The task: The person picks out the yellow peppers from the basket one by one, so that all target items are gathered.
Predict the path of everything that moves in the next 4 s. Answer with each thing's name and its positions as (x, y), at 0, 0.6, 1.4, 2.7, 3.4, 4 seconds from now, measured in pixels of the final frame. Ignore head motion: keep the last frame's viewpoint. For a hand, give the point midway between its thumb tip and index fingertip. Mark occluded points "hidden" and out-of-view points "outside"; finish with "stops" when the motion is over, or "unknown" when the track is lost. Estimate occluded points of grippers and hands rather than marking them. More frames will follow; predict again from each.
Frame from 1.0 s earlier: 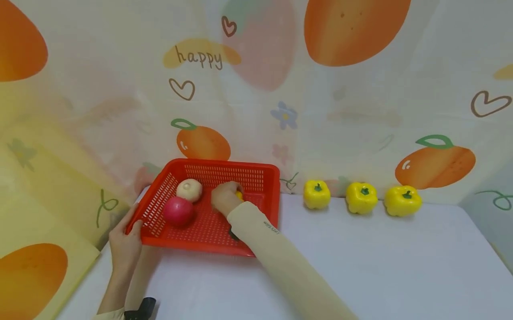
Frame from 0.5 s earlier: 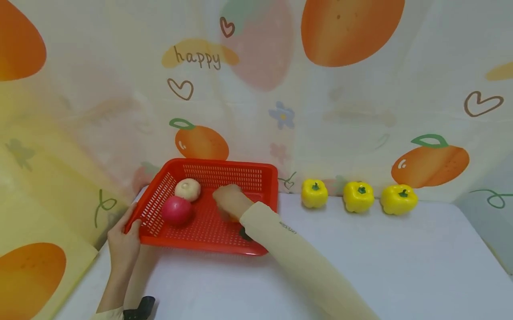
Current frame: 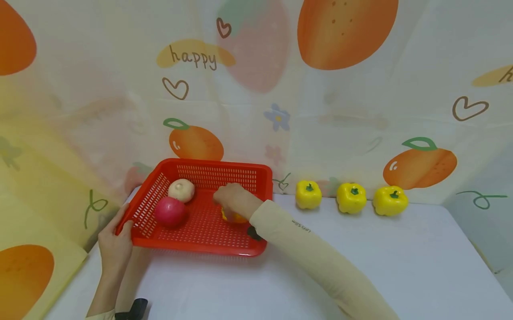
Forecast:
yellow bell pepper: (234, 212) (226, 203) (249, 196) (344, 189) (425, 182) (435, 200)
right hand: (220, 212) (213, 204) (239, 197) (335, 188) (414, 180) (424, 197)

